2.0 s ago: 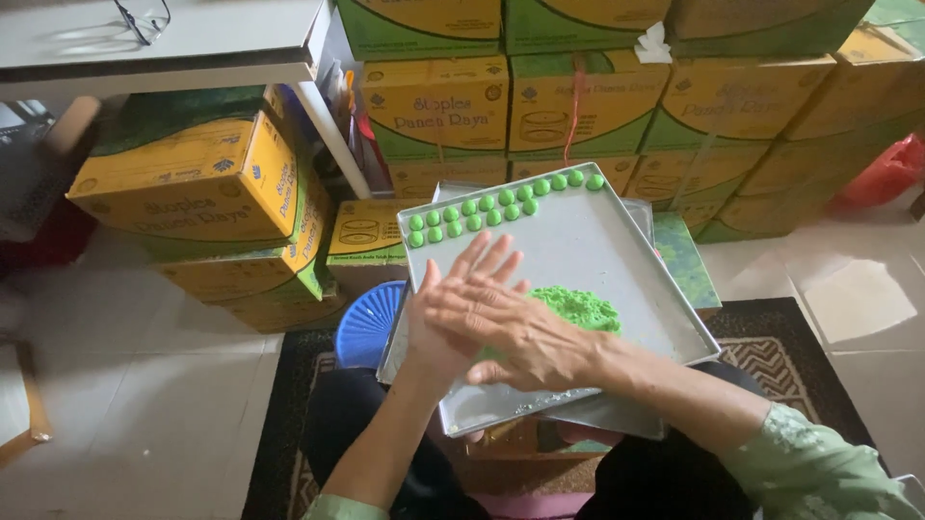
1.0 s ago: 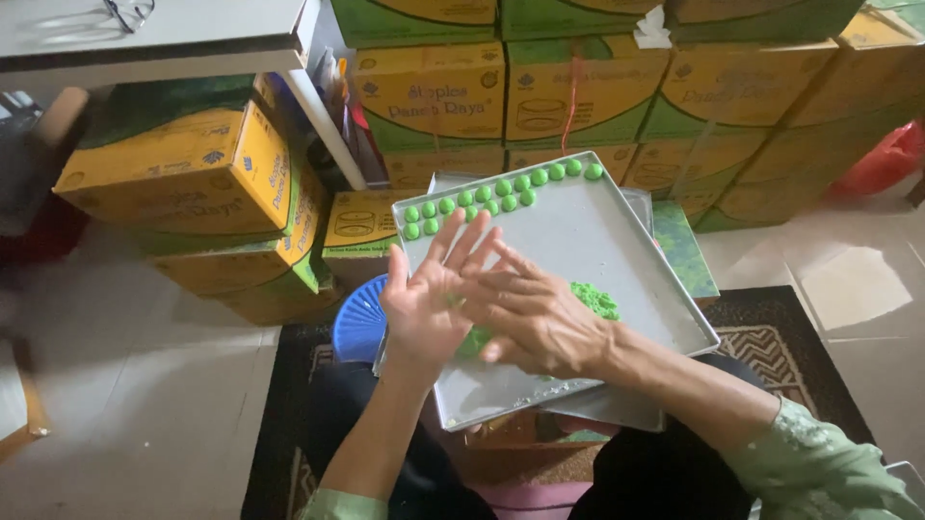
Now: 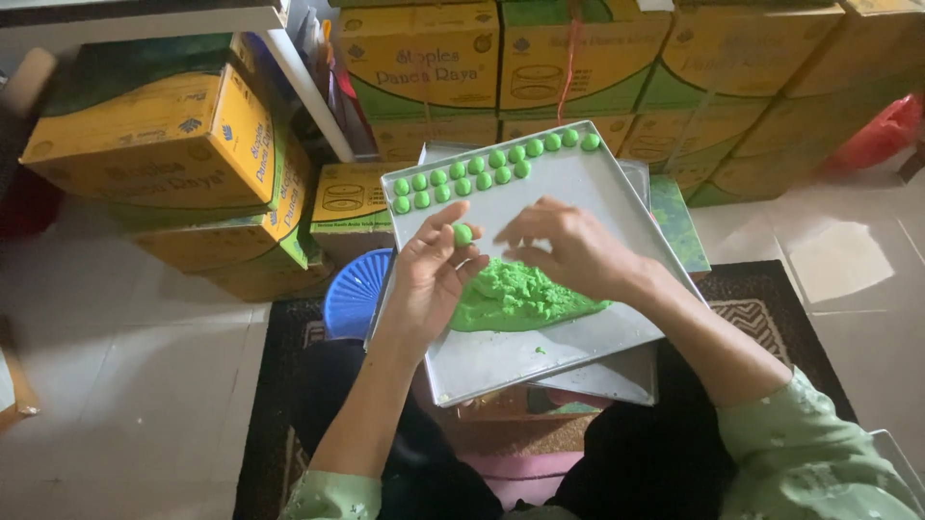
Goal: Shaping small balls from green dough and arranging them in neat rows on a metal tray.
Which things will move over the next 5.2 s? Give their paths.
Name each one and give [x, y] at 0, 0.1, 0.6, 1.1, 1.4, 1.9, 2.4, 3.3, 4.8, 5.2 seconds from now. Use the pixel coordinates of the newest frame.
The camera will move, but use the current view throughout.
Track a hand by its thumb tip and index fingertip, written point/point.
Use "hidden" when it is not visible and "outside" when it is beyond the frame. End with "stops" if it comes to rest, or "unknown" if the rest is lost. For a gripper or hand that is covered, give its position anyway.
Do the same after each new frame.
small green dough ball: [462, 233] [467, 235] [473, 239] [481, 242] [482, 247] [486, 251] [475, 246] hidden hidden hidden
left hand: [447, 229]/[464, 209] [456, 232]/[468, 215] [471, 244]/[471, 213] [478, 243]/[481, 223] [485, 244]/[494, 229] [487, 245]/[511, 234] [464, 238]/[485, 228] [391, 215]/[449, 180] [398, 215]/[479, 190] [379, 217]/[458, 183]
right hand: [504, 256]/[505, 245] [503, 290]/[495, 274] [509, 271]/[504, 277] [494, 248]/[487, 232] [488, 245]/[483, 230] [493, 254]/[477, 239] [515, 212]/[507, 218] [463, 319]/[429, 240] [456, 335]/[430, 264] [462, 323]/[438, 270]

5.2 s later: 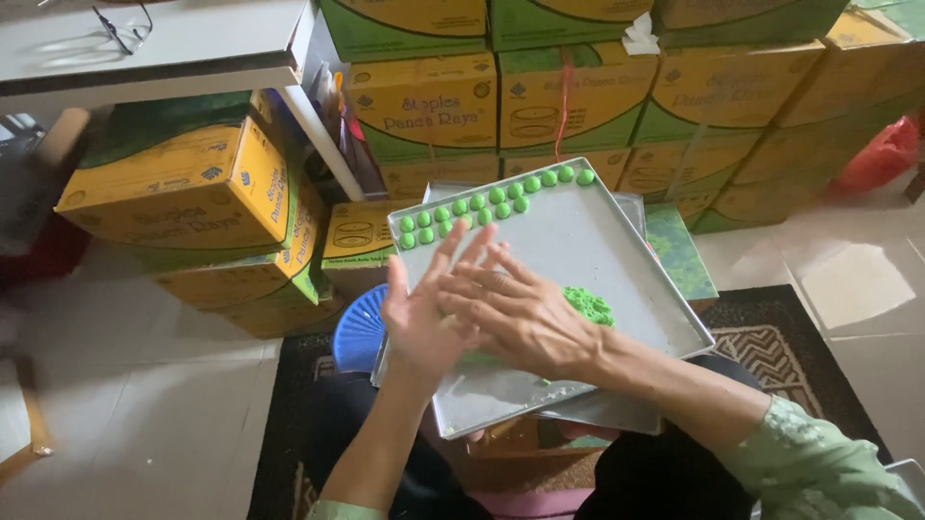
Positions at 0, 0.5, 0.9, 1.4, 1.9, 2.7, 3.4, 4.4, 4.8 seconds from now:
small green dough ball: hidden hidden hidden hidden hidden [479, 278] hidden [457, 300] [477, 285]
left hand: [384, 254]/[458, 221] [386, 249]/[456, 216] [389, 251]/[456, 218] [394, 257]/[474, 226] [389, 254]/[454, 222] [463, 267]/[504, 276] [408, 255]/[482, 227] [404, 261]/[473, 233] [454, 266]/[501, 251]
right hand: [463, 354]/[440, 303] [454, 405]/[424, 352] [451, 420]/[416, 359] [449, 372]/[436, 314] [473, 371]/[442, 324] [476, 299]/[475, 265] [454, 390]/[423, 332] [458, 328]/[444, 287] [470, 304]/[466, 265]

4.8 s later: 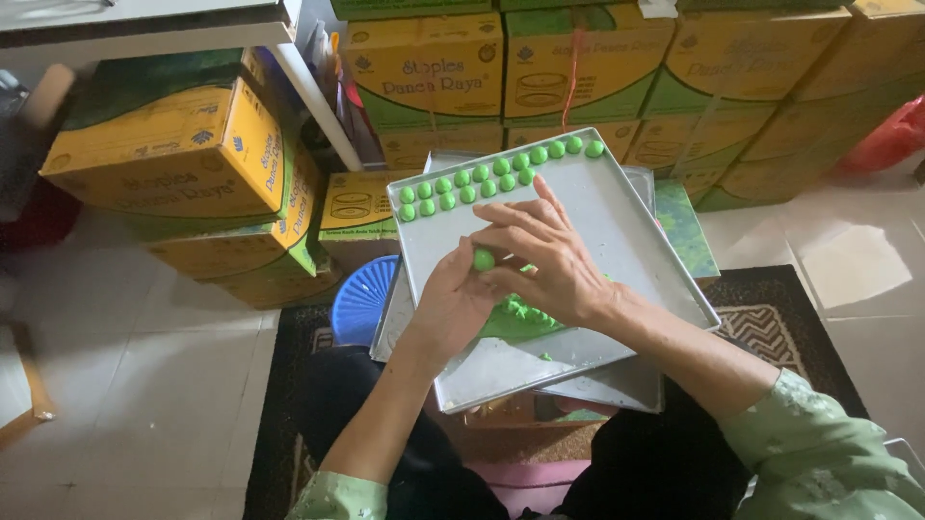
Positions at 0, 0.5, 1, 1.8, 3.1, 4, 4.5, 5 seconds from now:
small green dough ball: [483, 260] [547, 138] [545, 169] stops
small green dough ball: hidden hidden hidden hidden hidden [527, 264] [520, 248] [500, 260]
left hand: [457, 239]/[506, 225] [472, 246]/[506, 231] [465, 248]/[497, 230] [442, 239]/[468, 215] [486, 254]/[486, 223] [519, 284]/[517, 273] [495, 278]/[514, 273] [499, 259]/[496, 253]
right hand: [474, 279]/[471, 238] [547, 156]/[543, 128] [550, 181]/[543, 161] [564, 170]/[548, 153] [518, 287]/[508, 262] [531, 275]/[518, 261] [528, 258]/[507, 230] [504, 273]/[494, 242]

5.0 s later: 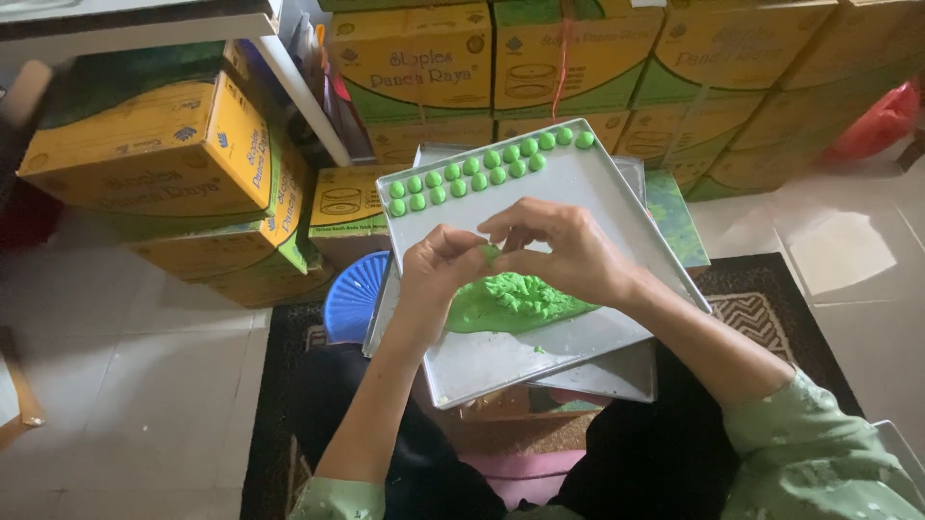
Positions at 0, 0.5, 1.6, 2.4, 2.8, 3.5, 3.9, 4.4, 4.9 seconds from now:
left hand: [489, 252]/[486, 246] [487, 253]/[503, 239] [468, 240]/[496, 226] [398, 224]/[477, 189] [394, 219]/[475, 186] [376, 215]/[446, 179] [378, 216]/[448, 179] [388, 222]/[470, 191] [372, 222]/[450, 183]
right hand: [494, 266]/[484, 235] [488, 259]/[481, 238] [484, 263]/[468, 233] [454, 357]/[421, 281] [460, 358]/[422, 274] [448, 402]/[403, 322] [453, 400]/[407, 326] [439, 372]/[412, 300] [463, 347]/[432, 284]

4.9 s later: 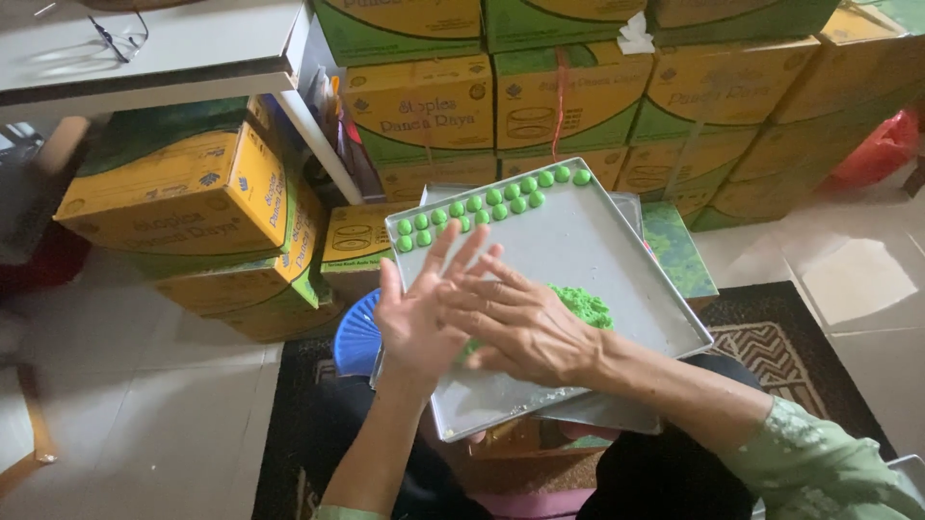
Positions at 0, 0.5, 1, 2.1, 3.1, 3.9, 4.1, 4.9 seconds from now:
small green dough ball: hidden hidden hidden [482, 284] hidden [458, 302] [470, 286] [564, 168]
left hand: [381, 258]/[453, 221] [382, 256]/[450, 224] [400, 258]/[476, 233] [464, 271]/[498, 247] [391, 258]/[460, 226] [404, 263]/[472, 238] [434, 265]/[482, 245] [447, 270]/[480, 252]
right hand: [466, 377]/[437, 316] [452, 424]/[415, 355] [446, 369]/[437, 322] [475, 306]/[466, 262] [456, 406]/[418, 350] [462, 324]/[444, 286] [470, 308]/[459, 273] [565, 182]/[558, 159]

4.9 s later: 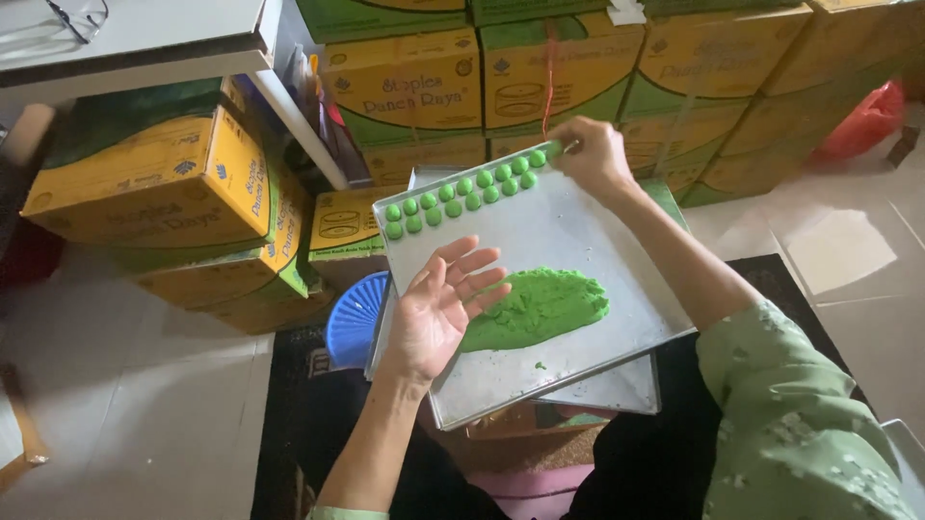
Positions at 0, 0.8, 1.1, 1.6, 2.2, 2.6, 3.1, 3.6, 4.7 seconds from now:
small green dough ball: [555, 147] [545, 175] stops
small green dough piece: hidden hidden hidden hidden hidden [513, 281] [482, 280] [464, 269] [467, 278]
left hand: [439, 258]/[472, 237] [434, 259]/[464, 238] [428, 259]/[459, 237] [424, 255]/[442, 229] [456, 262]/[457, 233] [497, 291]/[481, 258] [476, 273]/[485, 259] [453, 264]/[465, 251] [456, 266]/[472, 238]
right hand: [556, 162]/[548, 137] [558, 180]/[542, 166] [562, 177]/[540, 163] [530, 197]/[518, 188] [497, 316]/[492, 296] [488, 299]/[487, 278] [488, 284]/[485, 272] [501, 270]/[496, 246] [473, 290]/[460, 254]

